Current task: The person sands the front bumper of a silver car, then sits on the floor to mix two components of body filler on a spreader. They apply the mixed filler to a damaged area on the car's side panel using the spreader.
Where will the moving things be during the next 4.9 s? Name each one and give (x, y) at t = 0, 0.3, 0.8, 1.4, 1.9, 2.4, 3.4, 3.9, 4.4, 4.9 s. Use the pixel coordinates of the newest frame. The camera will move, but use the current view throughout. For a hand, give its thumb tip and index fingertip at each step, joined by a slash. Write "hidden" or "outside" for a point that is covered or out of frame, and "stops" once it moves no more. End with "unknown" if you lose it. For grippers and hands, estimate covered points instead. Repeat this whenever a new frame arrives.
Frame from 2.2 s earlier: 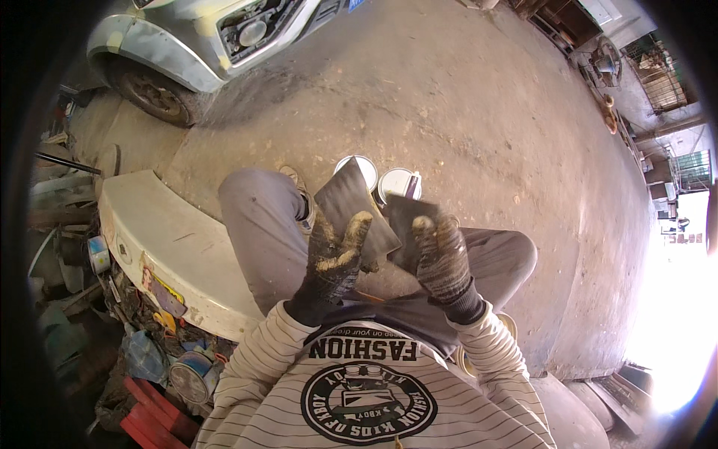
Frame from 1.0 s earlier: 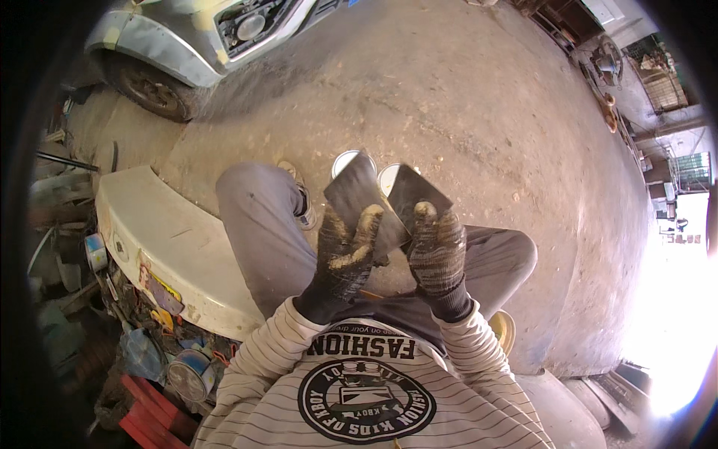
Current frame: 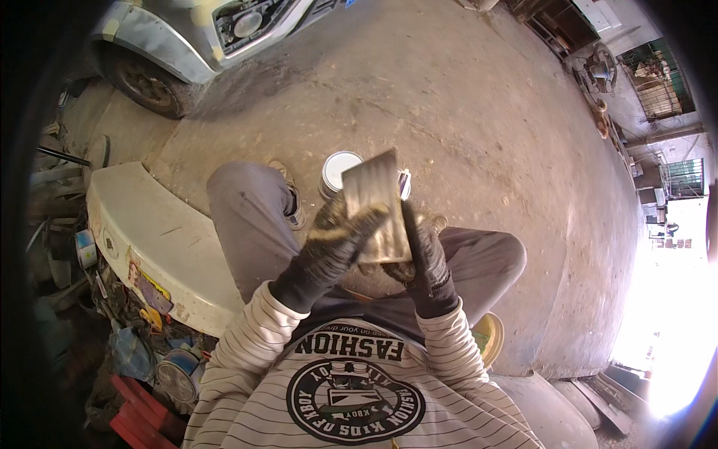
large rectangular metal spreader: (376, 207) (401, 238) (377, 215) (386, 235) (373, 225) (374, 237) (333, 196) (325, 231) (354, 167) (343, 181)
dark metal spreader with rounded corner: (408, 233) (406, 236) (402, 240) (397, 243) (393, 245) (395, 237) (390, 217) (367, 149) (379, 187) (408, 147)
left hand: (364, 234)/(384, 203) (398, 267)/(409, 231) (365, 239)/(380, 223) (385, 254)/(396, 222) (364, 248)/(378, 232) (366, 258)/(381, 235) (331, 234)/(335, 208) (289, 217)/(299, 198) (321, 157)/(325, 152) (338, 181)/(336, 172)
right hand: (391, 242)/(391, 218) (374, 269)/(375, 222) (371, 271)/(391, 212) (370, 272)/(389, 217) (357, 276)/(357, 229) (382, 229)/(385, 207) (390, 221)/(410, 195) (362, 177)/(374, 134) (380, 176)/(376, 167) (416, 141)/(408, 143)

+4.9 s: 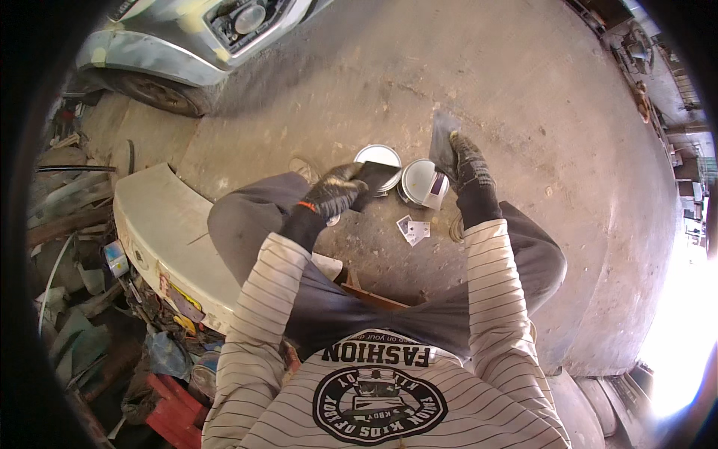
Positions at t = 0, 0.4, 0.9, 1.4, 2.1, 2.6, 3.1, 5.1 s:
large rectangular metal spreader: (372, 183) (356, 186) (368, 177) (328, 171) (346, 194) (341, 196) (330, 202) (373, 186)
dark metal spreader with rounded corner: (443, 144) (420, 176) (424, 165) (376, 172) (376, 178) (380, 184) (387, 168) (417, 233)
round white can lid: (378, 165) (377, 174) (376, 160) (334, 138) (349, 160) (343, 162) (327, 165) hidden
left hand: (366, 184)/(365, 173) (348, 181)/(345, 183) (357, 165)/(351, 170) (323, 156)/(328, 161) (341, 179)/(348, 180) (335, 182)/(341, 181) (325, 190)/(328, 190) (342, 194)/(344, 178)
right hand: (451, 138)/(443, 139) (422, 177)/(423, 170) (424, 166)/(426, 159) (388, 170)/(389, 167) (376, 181)/(370, 181) (375, 183)/(369, 182) (400, 164)/(396, 161) (440, 249)/(433, 212)

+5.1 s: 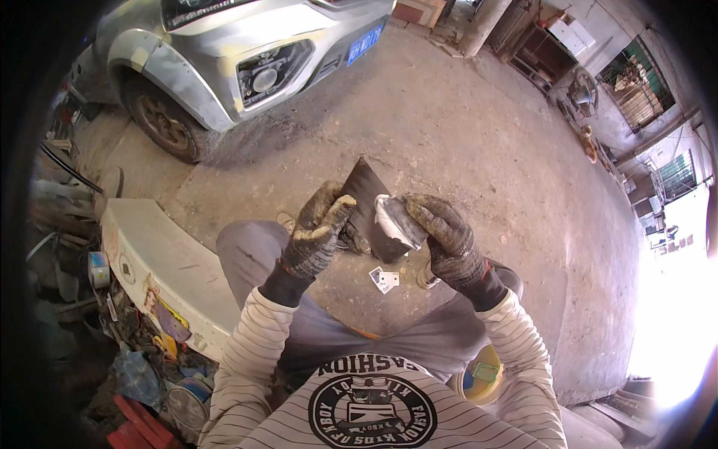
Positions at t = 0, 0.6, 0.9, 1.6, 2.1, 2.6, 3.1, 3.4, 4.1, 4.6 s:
large rectangular metal spreader: (368, 202) (377, 207) (376, 215) (365, 210) (362, 202) (383, 235) (369, 228) (353, 211) (359, 223) (357, 203)
dark metal spreader with rounded corner: (401, 227) (398, 197) (415, 199) (419, 229) (415, 225) (422, 246) (418, 216) (415, 213) (337, 184) (325, 177)
left hand: (348, 205)/(347, 198) (349, 204)/(348, 200) (346, 216)/(351, 210) (332, 208)/(334, 204) (332, 202)/(335, 196) (358, 224)/(366, 219) (338, 221)/(342, 216) (323, 207)/(325, 210) (327, 222)/(341, 205) (336, 193)/(334, 196)
right hand: (416, 243)/(411, 206) (422, 228)/(415, 196) (433, 224)/(425, 202) (435, 232)/(427, 216) (432, 236)/(429, 220) (404, 269)/(405, 228) (431, 230)/(424, 223) (421, 227)/(419, 219) (409, 241)/(419, 237) (405, 237)/(409, 240)

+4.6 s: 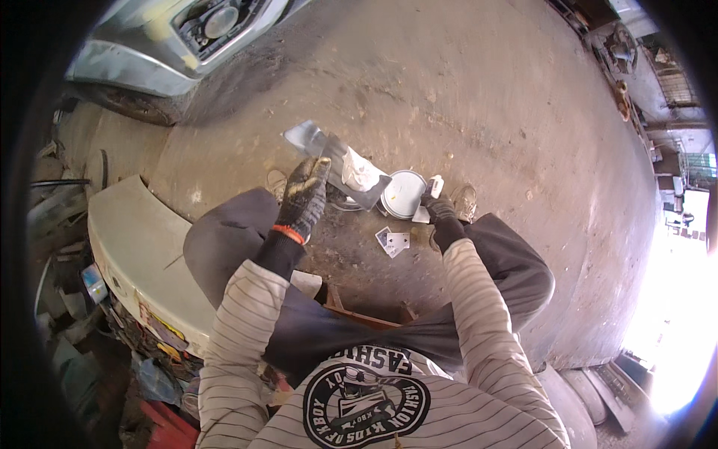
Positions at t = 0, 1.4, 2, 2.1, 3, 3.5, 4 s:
large rectangular metal spreader: (355, 172) (379, 161) (381, 168) (380, 169) (379, 172) (378, 175) (342, 174)
dark metal spreader with rounded corner: (310, 140) (328, 131) (331, 134) (330, 136) (333, 137) (334, 138) (292, 146)
white hardener tube with dark label: (430, 199) (414, 218) (410, 215) (411, 215) (407, 215) (399, 219) (425, 202)
left hand: (325, 162)/(324, 163) (347, 152)/(353, 154) (349, 153)/(354, 157) (351, 155)/(355, 157) (353, 162)/(350, 159) (355, 173)/(355, 158) (313, 164)/(310, 165)
right hand: (419, 196)/(424, 198) (416, 225)/(418, 203) (416, 211)/(415, 201) (418, 211)/(416, 202) (417, 215)/(418, 207) (409, 221)/(409, 211) (430, 196)/(434, 194)

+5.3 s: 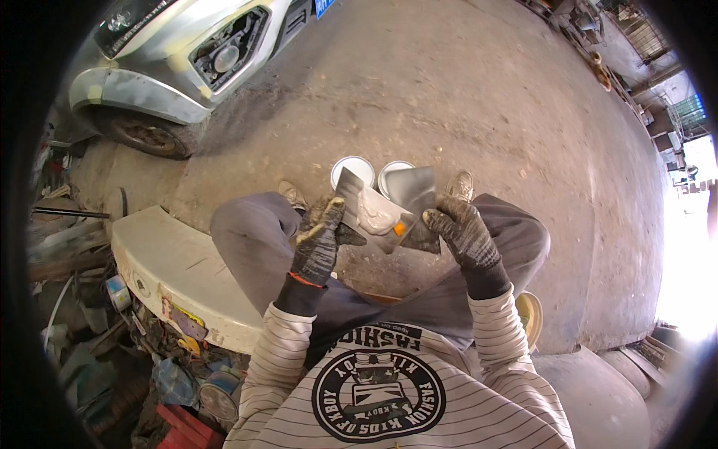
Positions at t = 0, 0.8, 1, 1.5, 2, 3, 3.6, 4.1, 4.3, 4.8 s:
large rectangular metal spreader: (374, 210) (342, 188) (346, 194) (359, 198) (365, 216) (362, 188) (347, 182) (357, 202) (358, 197) (360, 173)
dark metal spreader with rounded corner: (414, 205) (393, 225) (388, 225) (391, 213) (397, 183) (392, 175) (388, 206) (422, 145) (403, 192) (385, 180)
left hand: (331, 204)/(338, 204) (306, 205)/(311, 201) (320, 220)/(317, 203) (347, 231)/(347, 211) (321, 225)/(313, 200) (322, 204)/(318, 181) (334, 205)/(330, 198) (315, 216)/(316, 193) (312, 206)/(310, 183) (334, 199)/(328, 167)
right hand: (427, 219)/(421, 212) (409, 226)/(410, 232) (403, 224)/(405, 233) (403, 207)/(406, 218) (415, 201)/(408, 186) (414, 203)/(404, 175) (402, 216)/(398, 198) (435, 159)/(428, 143) (407, 204)/(405, 188) (416, 209)/(409, 172)

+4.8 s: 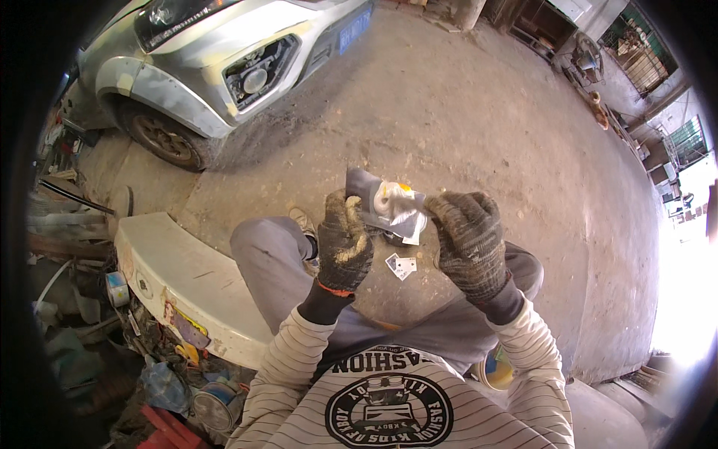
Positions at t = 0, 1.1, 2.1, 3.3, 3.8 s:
large rectangular metal spreader: (381, 204) (377, 200) (370, 183) (370, 191) (378, 201)
dark metal spreader with rounded corner: (406, 211) (404, 229) (399, 211) (407, 216) (411, 203)
left hand: (356, 226)/(354, 196) (351, 231)/(359, 209) (342, 209)/(337, 182) (345, 217)/(347, 196) (370, 225)/(365, 201)
right hand: (431, 238)/(428, 205) (416, 220)/(413, 215) (422, 246)/(413, 206) (421, 217)/(421, 216) (422, 198)/(418, 193)

